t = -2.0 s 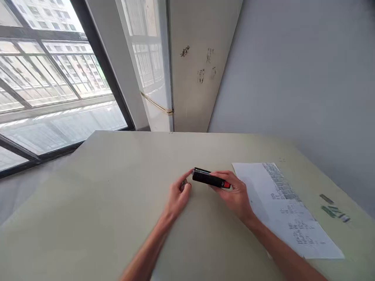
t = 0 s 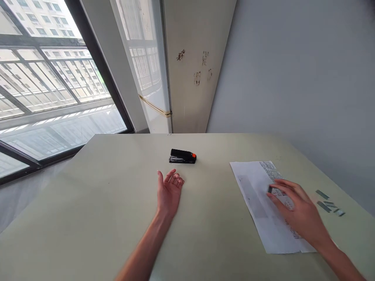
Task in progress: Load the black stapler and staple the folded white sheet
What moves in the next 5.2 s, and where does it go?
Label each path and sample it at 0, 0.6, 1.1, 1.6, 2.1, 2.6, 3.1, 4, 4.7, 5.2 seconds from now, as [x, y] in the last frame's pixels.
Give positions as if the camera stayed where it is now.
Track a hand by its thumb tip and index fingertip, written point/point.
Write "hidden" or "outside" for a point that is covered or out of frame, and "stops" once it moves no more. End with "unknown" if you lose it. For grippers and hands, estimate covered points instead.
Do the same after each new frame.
folded white sheet with writing: [271, 205] [271, 205] [271, 205] [271, 205] [271, 205] [263, 200] [230, 210] [189, 217] stops
bunch of staple strips: [329, 205] [329, 205] [329, 205] [329, 205] [329, 205] [329, 205] [329, 205] [331, 196] [281, 176] [210, 154]
left hand: [161, 170]/[174, 170] [165, 166]/[173, 164] [168, 167]/[173, 164] [168, 168]/[173, 165] [168, 169]/[173, 166] [171, 171]/[174, 162] [177, 171]/[181, 166] [207, 197]/[205, 193] [193, 203]/[189, 197] [191, 204]/[191, 203]
right hand: [272, 196]/[270, 188] [336, 214]/[336, 211] [335, 211]/[338, 206] [307, 220]/[303, 205] [304, 222]/[298, 204] [295, 224]/[291, 205] [262, 229]/[257, 210] [316, 194]/[336, 186] [273, 169]/[270, 170] [206, 148]/[203, 152]

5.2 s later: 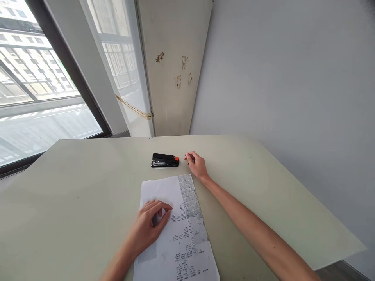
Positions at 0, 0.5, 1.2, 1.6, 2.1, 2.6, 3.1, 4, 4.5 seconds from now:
bunch of staple strips: [192, 159] [183, 161] [186, 164] stops
left hand: [173, 214]/[173, 213] [171, 215]/[174, 214] [169, 214]/[171, 214] [169, 214]/[171, 214] [169, 215]/[171, 215] [169, 213]/[171, 214] [169, 208]/[168, 213] [166, 161]/[165, 157] [165, 159]/[162, 155]
right hand: [188, 154]/[185, 158] [188, 145]/[182, 151] [202, 160]/[197, 161] [201, 170]/[199, 169] [202, 169]/[200, 166] [215, 171]/[212, 170] [225, 178]/[222, 178] [223, 178]/[220, 180] [222, 178]/[219, 180]

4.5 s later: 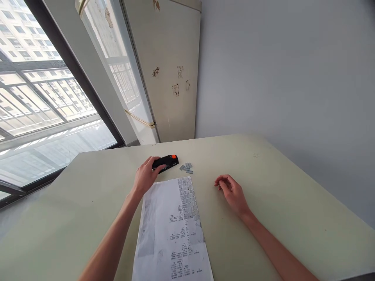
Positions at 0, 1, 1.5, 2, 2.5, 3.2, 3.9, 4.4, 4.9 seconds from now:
black stapler with red button: [165, 163] [233, 210] stops
silver staple strip: hidden hidden hidden hidden hidden [184, 166] [188, 188] [207, 216] [207, 216]
left hand: [164, 163]/[161, 160] [232, 218]/[228, 204] [211, 222]/[211, 212] [213, 215]/[213, 213] [200, 208]/[198, 200] [183, 167]/[183, 165] [185, 188]/[188, 186] [202, 220]/[206, 215] [203, 217]/[207, 215]
right hand: [219, 180]/[217, 182] [240, 188]/[236, 190] [241, 190]/[235, 193] [235, 200]/[232, 205] stops

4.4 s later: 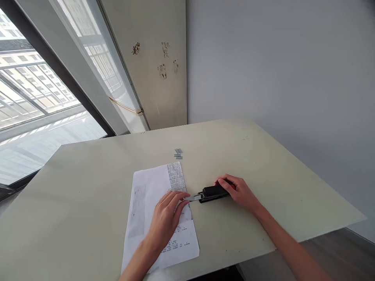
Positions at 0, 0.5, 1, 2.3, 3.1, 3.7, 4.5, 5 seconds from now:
black stapler with red button: [217, 191] [217, 191] [217, 192] [216, 198] [215, 205] [205, 214] stops
folded white sheet with writing: [160, 214] [160, 214] [160, 214] [160, 214] [167, 235] [173, 233] stops
left hand: [186, 202]/[191, 198] [188, 200]/[192, 197] [190, 209]/[194, 206] outside/[173, 233] outside/[197, 261] [201, 259]/[204, 226] [207, 254]/[209, 225] [208, 256]/[209, 226]
right hand: [219, 180]/[217, 188] [220, 179]/[217, 188] [220, 180]/[216, 187] [219, 183]/[217, 193] [214, 193]/[212, 201] [189, 192]/[185, 188] stops

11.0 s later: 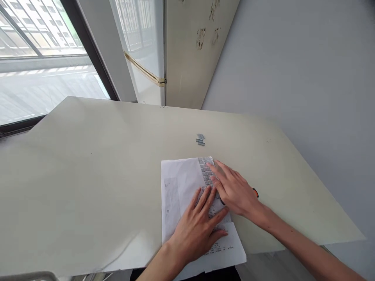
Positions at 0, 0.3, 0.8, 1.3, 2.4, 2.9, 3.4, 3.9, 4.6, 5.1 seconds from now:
black stapler with red button: [226, 200] [235, 194] [243, 189] [256, 157] [265, 148] [265, 148] [273, 150] stops
silver staple strip: hidden hidden hidden hidden [198, 141] [198, 141] [198, 141] [198, 141] [199, 142] [204, 149]
left hand: [227, 232]/[230, 206] [218, 225]/[223, 202] [204, 217]/[210, 193] [195, 195]/[206, 178] [194, 195]/[206, 177] [162, 168]/[161, 149] [153, 167]/[147, 150] stops
right hand: [213, 178]/[207, 164] [233, 177]/[221, 169] [243, 193]/[237, 184] [256, 158]/[255, 152] [266, 150]/[272, 143] [267, 151]/[270, 143] [270, 155]/[279, 144] [231, 164]/[226, 156] [201, 142]/[201, 143] [207, 150]/[206, 150]

